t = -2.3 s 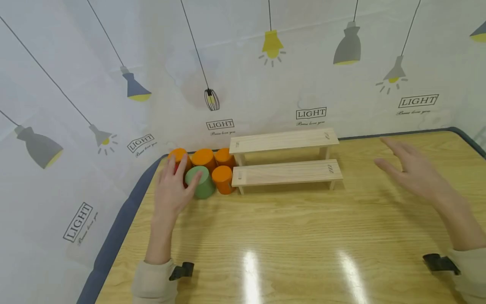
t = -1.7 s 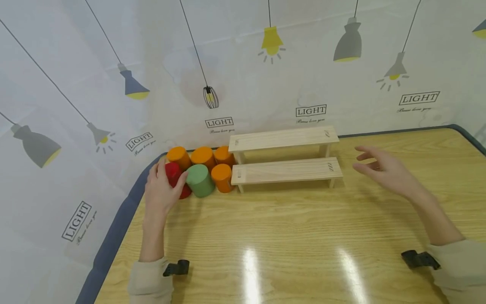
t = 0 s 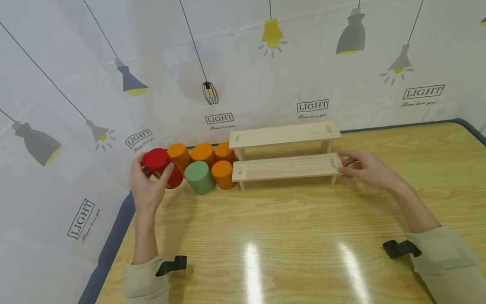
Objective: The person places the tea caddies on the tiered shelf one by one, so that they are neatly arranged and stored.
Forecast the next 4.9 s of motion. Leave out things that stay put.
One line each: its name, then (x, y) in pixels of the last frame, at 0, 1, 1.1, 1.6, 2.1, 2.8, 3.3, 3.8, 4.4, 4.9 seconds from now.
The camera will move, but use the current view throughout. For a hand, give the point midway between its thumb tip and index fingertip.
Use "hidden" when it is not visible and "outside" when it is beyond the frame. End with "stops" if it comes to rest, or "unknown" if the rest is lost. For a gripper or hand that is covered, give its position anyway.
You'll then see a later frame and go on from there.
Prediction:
red tea caddy: (163, 167) (221, 158) (228, 159) (263, 157) (293, 156) (317, 149) stops
left hand: (165, 158) (222, 149) (229, 150) (264, 149) (295, 147) (317, 141) (318, 139) (317, 138) (305, 142) (290, 144)

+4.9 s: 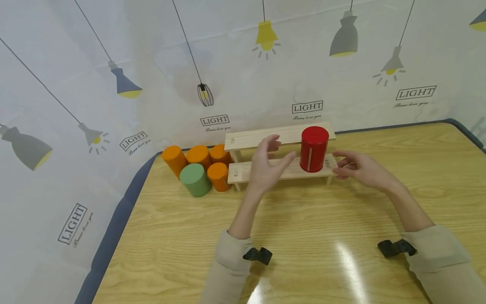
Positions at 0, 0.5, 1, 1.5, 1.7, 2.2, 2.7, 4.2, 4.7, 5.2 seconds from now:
green tea caddy: (195, 180) (195, 180) (195, 180) (195, 180) (195, 180) (193, 181) (193, 180) (221, 168) (245, 168) (267, 163)
left hand: (285, 145) (263, 149) (241, 154) (215, 158) (207, 162) (196, 169) (195, 173) (223, 161) (248, 162) (268, 156)

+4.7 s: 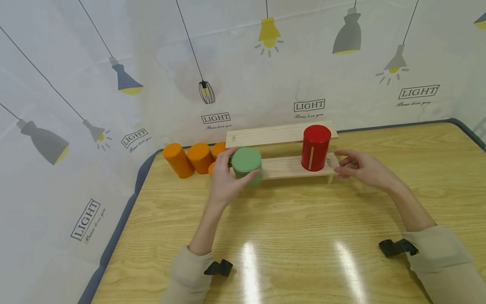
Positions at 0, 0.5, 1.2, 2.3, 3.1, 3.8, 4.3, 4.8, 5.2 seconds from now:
green tea caddy: (247, 166) (269, 162) (283, 158) stops
left hand: (250, 160) (270, 155) (284, 151) (281, 146) (256, 149) (227, 156) (224, 165) (222, 168) (221, 167)

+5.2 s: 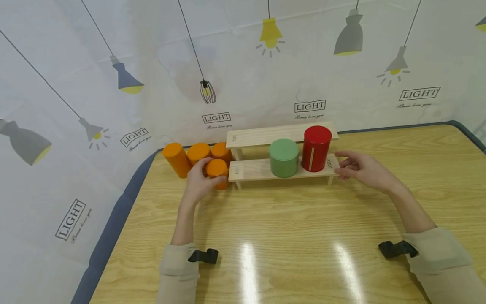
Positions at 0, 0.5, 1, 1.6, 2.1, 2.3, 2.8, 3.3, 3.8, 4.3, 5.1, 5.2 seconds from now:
small orange tea caddy: (218, 174) (213, 167) (228, 164) (244, 164) (250, 161) (253, 160) stops
left hand: (221, 167) (217, 160) (230, 158) (244, 160) (251, 156) (252, 156) (253, 155) (236, 151) (213, 152) (183, 154) (177, 154) (178, 154)

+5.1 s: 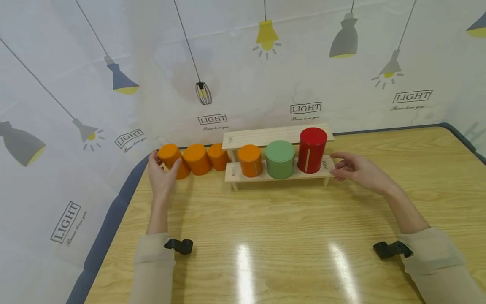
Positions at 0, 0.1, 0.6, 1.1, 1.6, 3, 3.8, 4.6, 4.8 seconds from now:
tall orange tea caddy: (174, 161) (174, 161) (172, 163) (164, 155) (175, 143) (267, 118) (299, 113) (310, 112) (310, 112)
left hand: (172, 155) (174, 155) (173, 157) (167, 149) (179, 139) (267, 113) (298, 107) (308, 107) (309, 107)

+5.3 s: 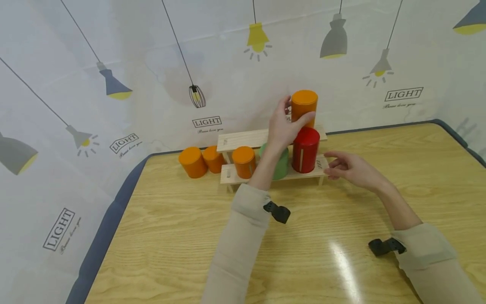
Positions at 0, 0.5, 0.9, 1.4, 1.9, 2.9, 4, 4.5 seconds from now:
wide orange tea caddy: (193, 162) (193, 162) (193, 162) (193, 162) (193, 162) (191, 163) (214, 131) (247, 123)
left hand: (299, 106) (282, 110) (260, 117) (227, 131) (199, 146) (191, 155) (214, 125) (246, 117)

